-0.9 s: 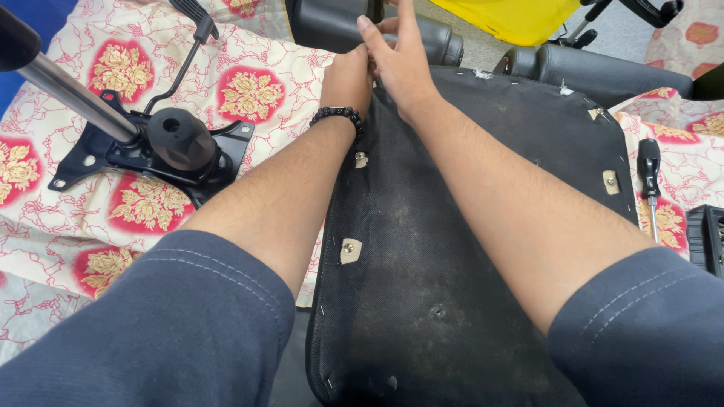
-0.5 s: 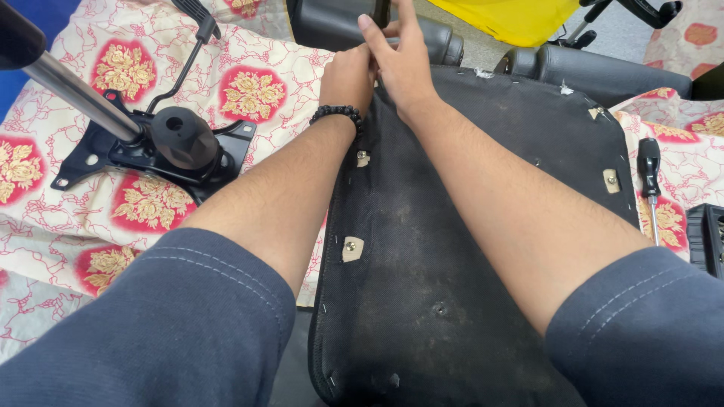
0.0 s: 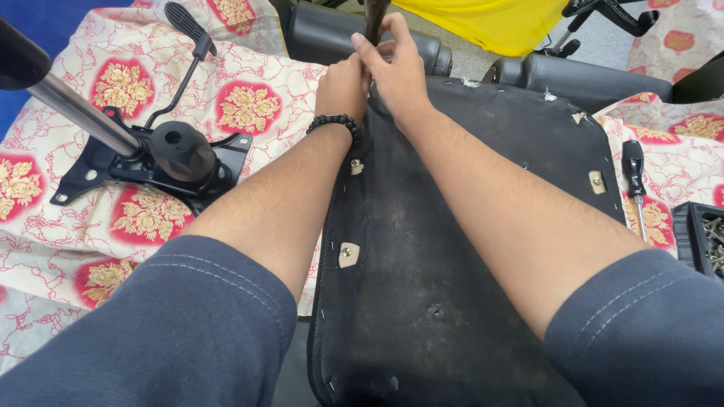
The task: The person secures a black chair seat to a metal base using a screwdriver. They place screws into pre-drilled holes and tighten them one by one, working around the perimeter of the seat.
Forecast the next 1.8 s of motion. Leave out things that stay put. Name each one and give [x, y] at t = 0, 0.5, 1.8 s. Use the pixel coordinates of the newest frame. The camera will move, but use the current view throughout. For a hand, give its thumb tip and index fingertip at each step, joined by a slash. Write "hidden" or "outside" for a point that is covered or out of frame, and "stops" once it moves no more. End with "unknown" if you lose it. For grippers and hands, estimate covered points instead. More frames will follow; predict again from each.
right hand: [360, 42]/[373, 30] [366, 41]/[374, 19] [366, 36]/[372, 7]

